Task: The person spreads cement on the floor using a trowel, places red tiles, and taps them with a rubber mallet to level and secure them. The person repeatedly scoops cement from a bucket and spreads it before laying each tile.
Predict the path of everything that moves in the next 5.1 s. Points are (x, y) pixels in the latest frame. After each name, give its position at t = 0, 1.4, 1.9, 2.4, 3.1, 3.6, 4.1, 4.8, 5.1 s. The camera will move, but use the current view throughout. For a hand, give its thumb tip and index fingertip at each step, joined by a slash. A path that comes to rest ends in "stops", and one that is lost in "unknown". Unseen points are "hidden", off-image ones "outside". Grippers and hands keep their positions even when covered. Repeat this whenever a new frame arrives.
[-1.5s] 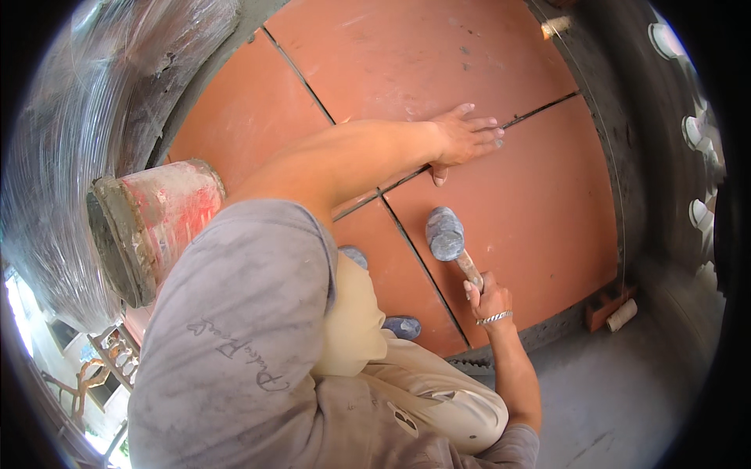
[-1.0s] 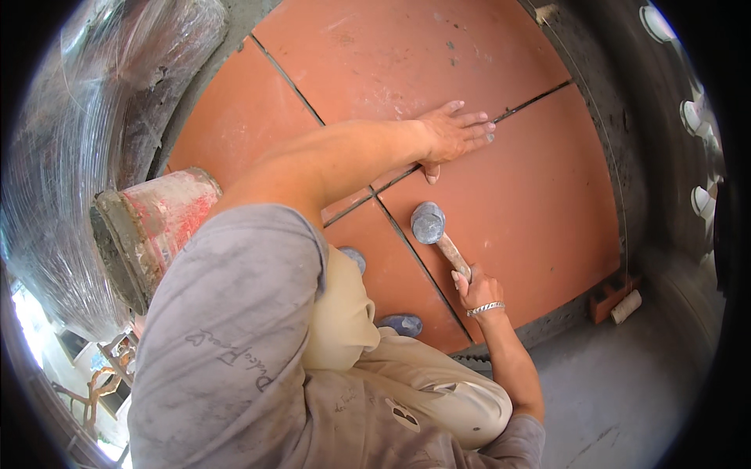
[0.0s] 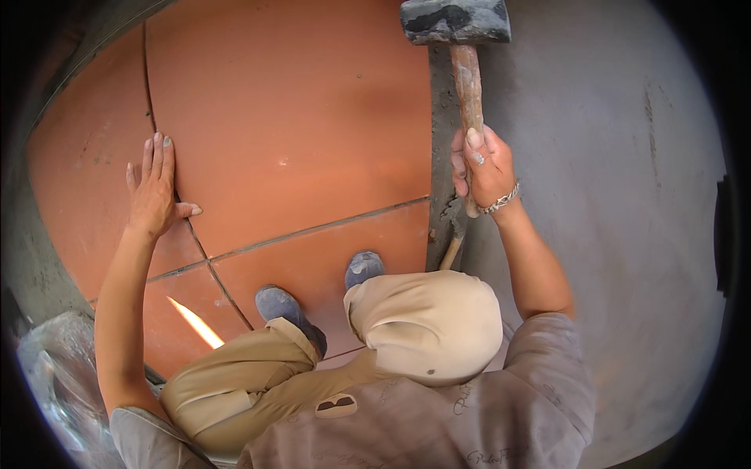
rubber mallet with wooden handle: (464, 59) (210, 5) (192, 49) (185, 24) (186, 64) (212, 101) (348, 217) (381, 256) (407, 243)
left hand: (189, 216)/(166, 139) (186, 205)/(178, 142) (177, 200)/(178, 142) (177, 198)/(179, 142) (180, 198)/(180, 142) (169, 190)/(172, 142) (152, 204)/(156, 133) (359, 217)/(384, 192) (354, 171)/(356, 103)
right hand: (467, 129)/(453, 147) (228, 61)/(248, 56) (226, 64)/(249, 57) (221, 62)/(244, 57) (223, 92)/(247, 83) (265, 127)/(286, 120) (365, 264)/(373, 257) (377, 288)/(380, 286) (404, 286)/(412, 273)

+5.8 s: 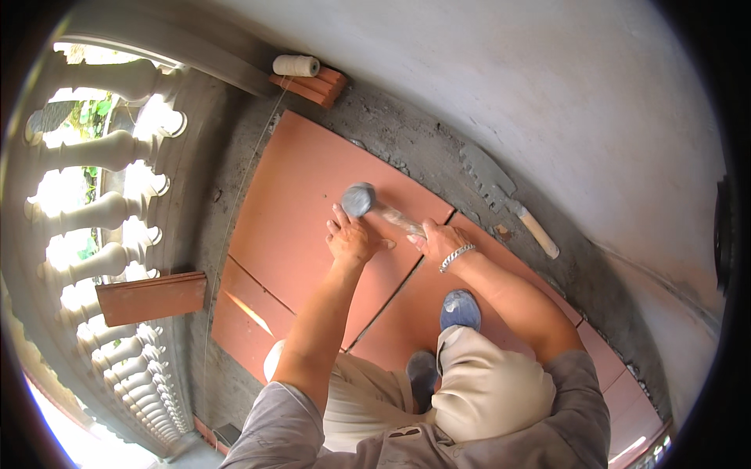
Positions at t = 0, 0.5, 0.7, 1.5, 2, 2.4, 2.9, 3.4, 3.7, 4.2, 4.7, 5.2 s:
rubber mallet with wooden handle: (375, 208) (262, 231) (295, 182) (264, 177) (286, 164) (294, 172) (326, 182) (371, 224) (390, 226) (480, 273) (468, 281) (468, 291)
left hand: (388, 247)/(349, 210) (327, 253)/(294, 227) (329, 257)/(284, 228) (328, 256)/(285, 227) (328, 259)/(284, 228) (326, 259)/(284, 228) (325, 257)/(282, 227) (322, 256)/(280, 226) (321, 255)/(279, 225) (336, 256)/(291, 218) (406, 294)/(379, 234) unknown
right hand: (407, 238)/(425, 231) (316, 235)/(322, 219) (333, 203)/(345, 193) (307, 187)/(324, 179) (322, 177)/(339, 172) (335, 187)/(352, 180) (363, 199)/(383, 195) (405, 253)/(425, 244) (431, 262)/(449, 255) (493, 305)/(506, 301) (488, 312)/(502, 306) (487, 309)/(501, 298)

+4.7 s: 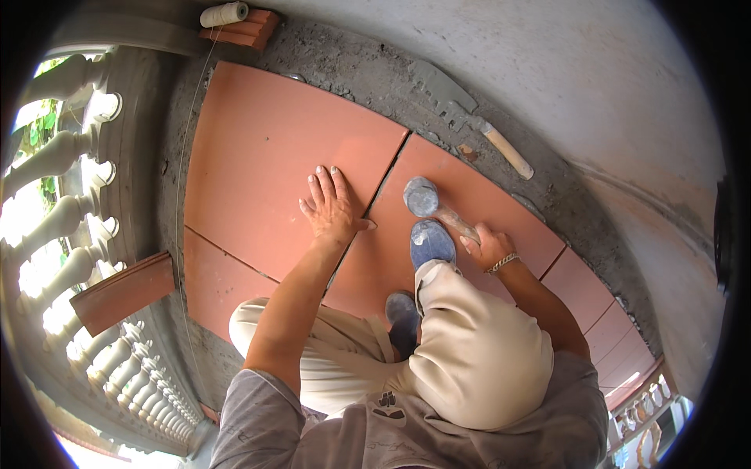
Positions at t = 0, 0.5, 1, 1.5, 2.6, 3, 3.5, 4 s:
rubber mallet with wooden handle: (437, 210) (437, 221) (450, 211) (448, 204) (440, 221) (446, 214) (444, 192) (374, 128)
right hand: (462, 242)/(477, 235) (461, 239)/(475, 226) (473, 240)/(487, 233) (474, 236)/(488, 233) (465, 238)/(478, 226) (471, 234)/(486, 226) (470, 219)/(482, 207) (421, 154)/(431, 138)

